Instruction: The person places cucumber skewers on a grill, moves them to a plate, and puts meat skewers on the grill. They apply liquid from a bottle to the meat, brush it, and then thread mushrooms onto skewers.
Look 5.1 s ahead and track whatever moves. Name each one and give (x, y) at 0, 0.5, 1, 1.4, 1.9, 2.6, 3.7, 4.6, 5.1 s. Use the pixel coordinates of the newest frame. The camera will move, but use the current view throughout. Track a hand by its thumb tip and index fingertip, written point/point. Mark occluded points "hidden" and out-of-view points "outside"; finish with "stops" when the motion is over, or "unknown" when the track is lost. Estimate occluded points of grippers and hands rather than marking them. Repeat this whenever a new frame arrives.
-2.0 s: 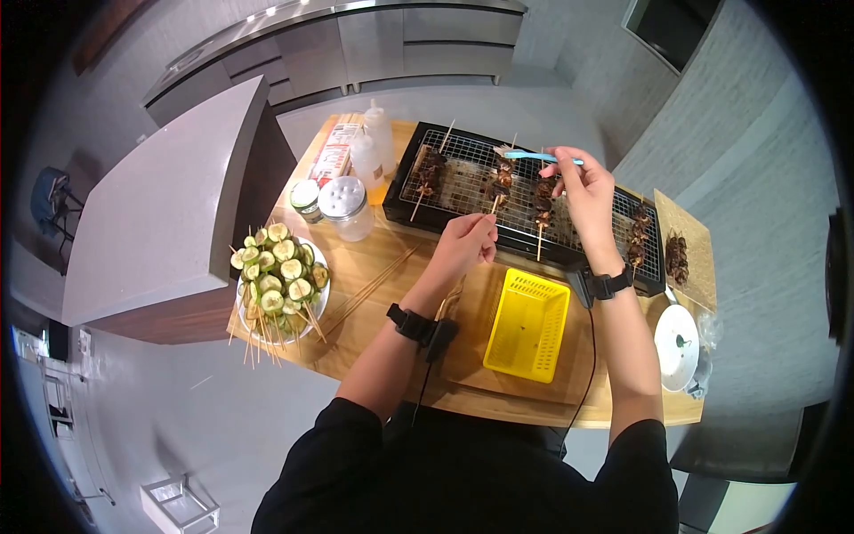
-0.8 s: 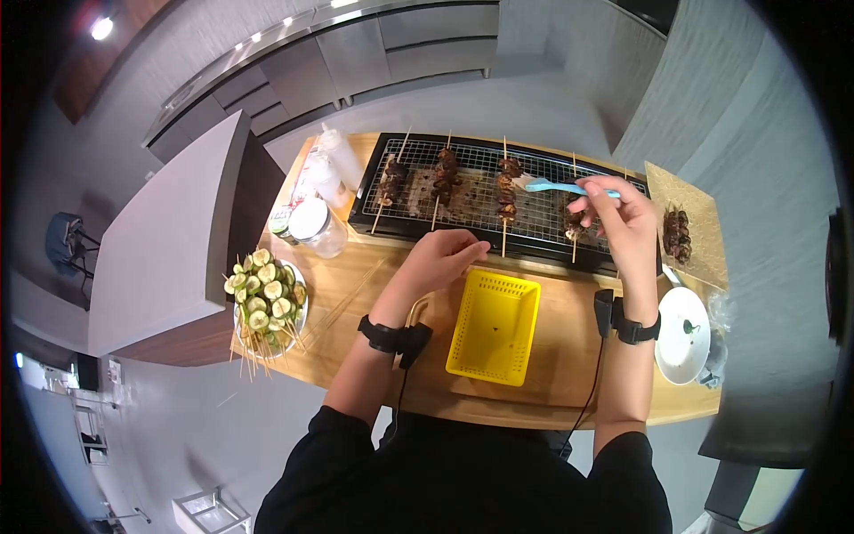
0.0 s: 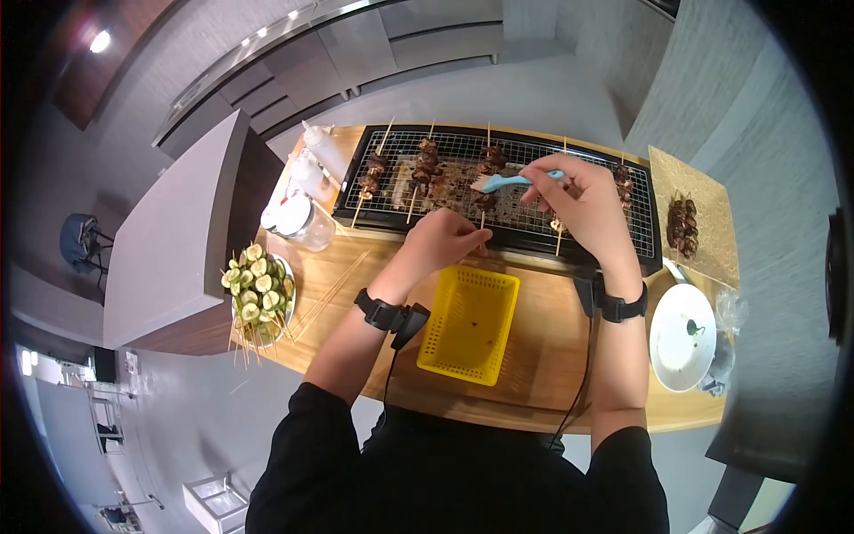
blue basting brush: (514, 180) (525, 153) (522, 154) (531, 154) (544, 157) (521, 179) (572, 143) (635, 209) (609, 204)
left hand: (489, 235)/(478, 250) (488, 235)/(479, 252) (490, 231)/(480, 252) (484, 220)/(479, 243) (477, 214)/(481, 241) (483, 226)/(479, 251) (507, 246)/(491, 250) (570, 239)/(560, 252) (565, 237)/(560, 253)
right hand: (532, 177)/(527, 174) (550, 158)/(540, 151) (544, 155)/(537, 148) (558, 149)/(547, 147) (579, 147)/(564, 146) (546, 167)/(535, 169) (599, 154)/(591, 142) (658, 205)/(650, 199) (631, 205)/(622, 200)

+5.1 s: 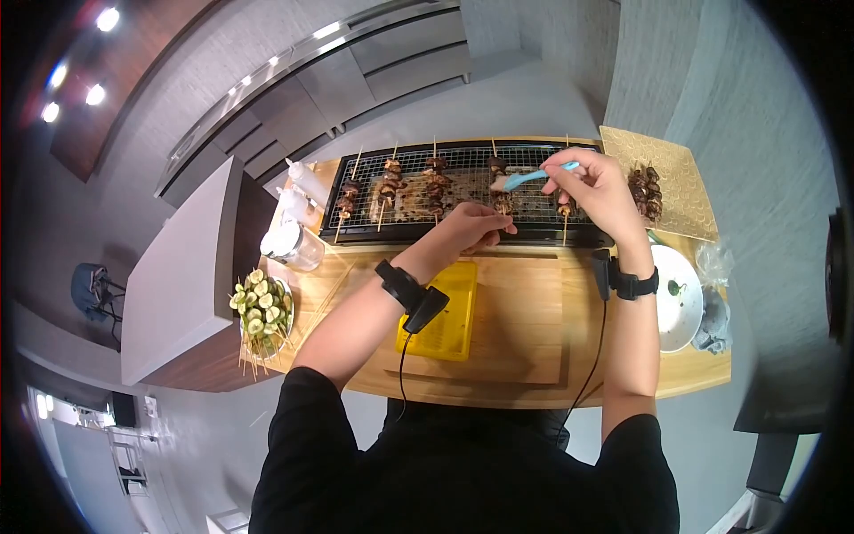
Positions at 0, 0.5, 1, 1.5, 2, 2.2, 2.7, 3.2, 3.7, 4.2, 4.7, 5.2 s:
blue basting brush: (532, 175) (527, 159) (530, 155) (534, 170) (557, 156) (554, 160) (549, 162) (533, 169) (528, 162) (529, 164) (533, 186) (598, 163)
left hand: (510, 217)/(511, 233) (507, 220)/(510, 234) (503, 221)/(507, 234) (502, 219)/(511, 233) (504, 216)/(515, 229) (501, 217)/(512, 229) (499, 216)/(512, 225) (505, 220)/(513, 231) (508, 223)/(515, 237) (511, 224)/(516, 241) (510, 225)/(515, 242) (522, 247)/(516, 265)
right hand: (552, 170)/(545, 169) (545, 155)/(539, 152) (542, 152)/(537, 151) (552, 163)/(546, 164) (583, 143)/(574, 142) (578, 147)/(571, 147) (573, 150)/(565, 150) (553, 162)/(547, 166) (544, 158)/(538, 158) (543, 158)/(538, 157) (551, 173)/(545, 177) (630, 151)/(621, 156)

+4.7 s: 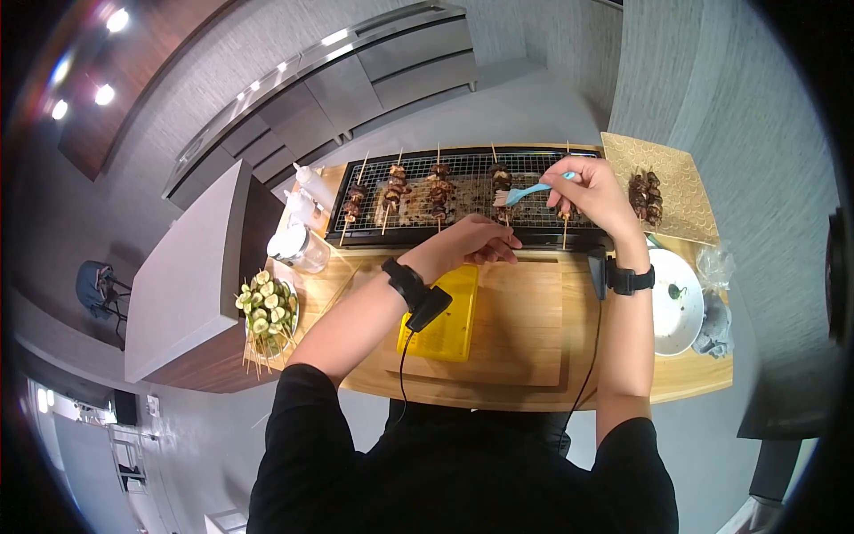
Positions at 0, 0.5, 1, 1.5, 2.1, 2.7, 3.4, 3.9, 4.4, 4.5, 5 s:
blue basting brush: (532, 190) (594, 166) (612, 195) (601, 193) (601, 168) (600, 161) (603, 189) (620, 170) (605, 180) (600, 197) (598, 182)
grilled meat skewer: (564, 199) (564, 199) (564, 199) (581, 185) (577, 187) (577, 187) (573, 185) (566, 183) stops
left hand: (511, 229)/(516, 246) (522, 250)/(517, 268) (576, 255)/(573, 265) (578, 239)/(582, 252) (575, 242)/(578, 253) (576, 242)/(577, 254) (576, 237)/(578, 253) (568, 231)/(575, 247) (572, 240)/(578, 255) stops
right hand: (549, 177)/(544, 181) (626, 154)/(617, 159) (633, 182)/(627, 187) (618, 179)/(613, 185) (621, 163)/(614, 165) (619, 157)/(614, 157) (624, 177)/(618, 182) (648, 161)/(639, 162) (634, 170)/(627, 174) (624, 179)/(618, 184) (621, 169)/(615, 171)

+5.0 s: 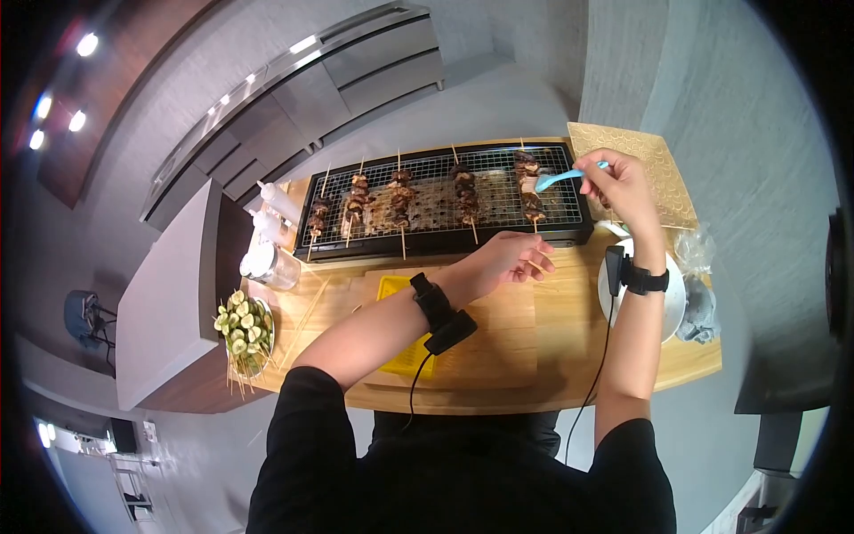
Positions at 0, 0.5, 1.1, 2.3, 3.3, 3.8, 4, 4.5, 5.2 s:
blue basting brush: (562, 176) (559, 162) (557, 162) (586, 164) (559, 299) stops
left hand: (540, 238)/(549, 252) (540, 238)/(548, 252) (543, 238)/(550, 252) (544, 273)/(557, 278) (321, 258)/(333, 264) (324, 266)/(331, 271) stops
right hand: (585, 161)/(578, 163) (577, 154)/(571, 154) (575, 154)/(568, 156) (627, 156)/(617, 157) (584, 329)/(590, 313) (636, 215)/(642, 230) (624, 210)/(628, 231) (607, 203)/(616, 227) (613, 211)/(622, 221)

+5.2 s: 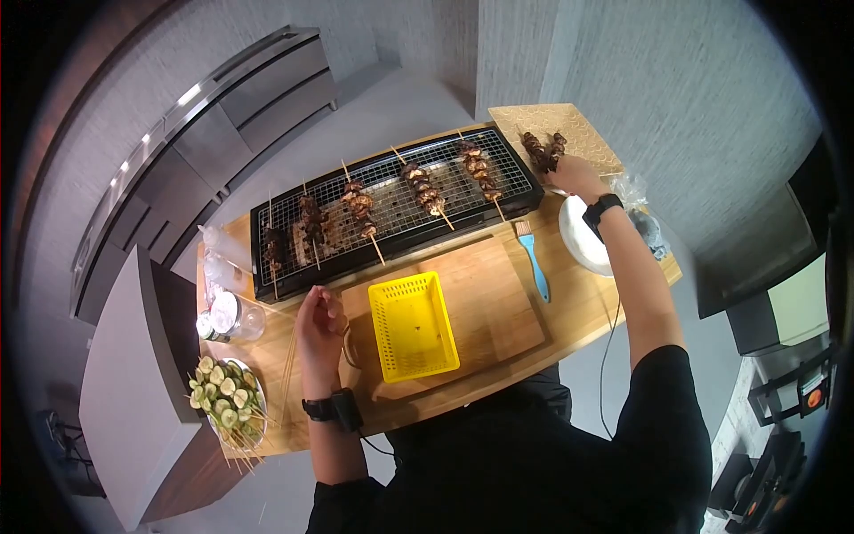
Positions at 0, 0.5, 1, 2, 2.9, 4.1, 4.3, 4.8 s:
dark mushroom skewer: (536, 152) (545, 152) (560, 141) (440, 308) (427, 284) (442, 287) (482, 302) (495, 335)
dark mushroom skewer: (555, 148) (565, 149) (578, 138) (465, 280) (535, 271) (523, 281) stops
left hand: (311, 289)/(323, 295) (313, 290)/(323, 296) (331, 299)/(336, 304) (462, 369)/(457, 361) (463, 338)/(468, 339) (494, 343)/(497, 341) (467, 353)/(466, 346) (439, 361)/(421, 343)
right hand: (554, 174)/(562, 180) (570, 172)/(571, 180) (602, 183)/(599, 190) (499, 347)/(492, 358) (548, 331)/(543, 342) (512, 341)/(507, 360) (557, 325)/(557, 346) (558, 320)/(569, 333)

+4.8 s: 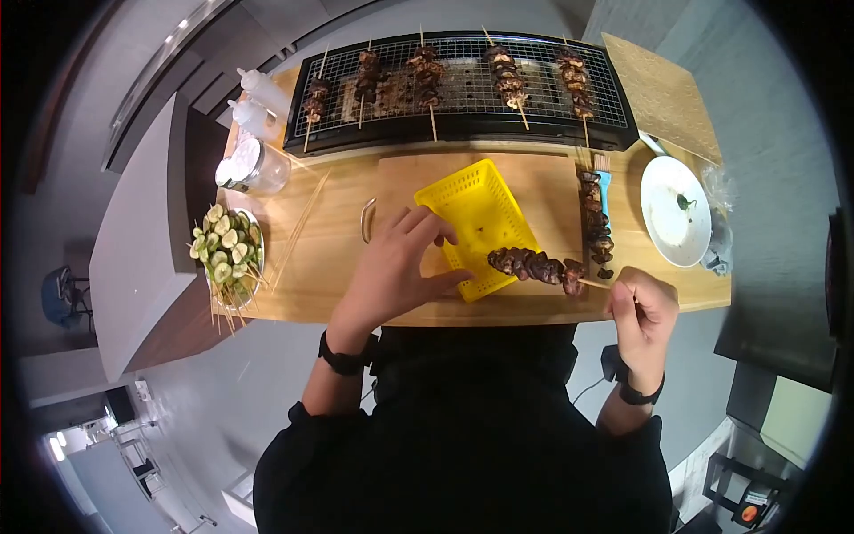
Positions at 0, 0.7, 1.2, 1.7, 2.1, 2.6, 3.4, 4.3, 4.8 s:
dark mushroom skewer: (536, 267) (524, 233) (571, 231) (554, 240) (556, 243) (614, 254) (560, 254) (637, 274) (630, 213)
single dark mushroom: hidden (479, 231) (478, 224) hidden hidden hidden (446, 209) stops
dark mushroom pieces: hidden hidden hidden (525, 236) (525, 239) (502, 232) hidden (509, 249) (509, 249)
dark mushroom pieces: hidden hidden hidden hidden hidden (621, 258) (556, 255) (478, 234) (476, 236)
left hand: (462, 271)/(447, 243) (490, 251)/(482, 218) (482, 238)/(479, 215) (522, 263)/(527, 211) (523, 259)/(522, 229) (495, 240)/(492, 222) (560, 285)/(580, 235) (491, 240)/(492, 220) (496, 247)/(495, 224)
right hand: (613, 284)/(617, 305) (616, 221)/(616, 262) (674, 229)/(659, 270) (651, 237)/(640, 276) (639, 238)/(634, 276) (704, 258)/(687, 298) (612, 254)/(613, 284) (706, 289)/(686, 323) (680, 270)/(663, 279)

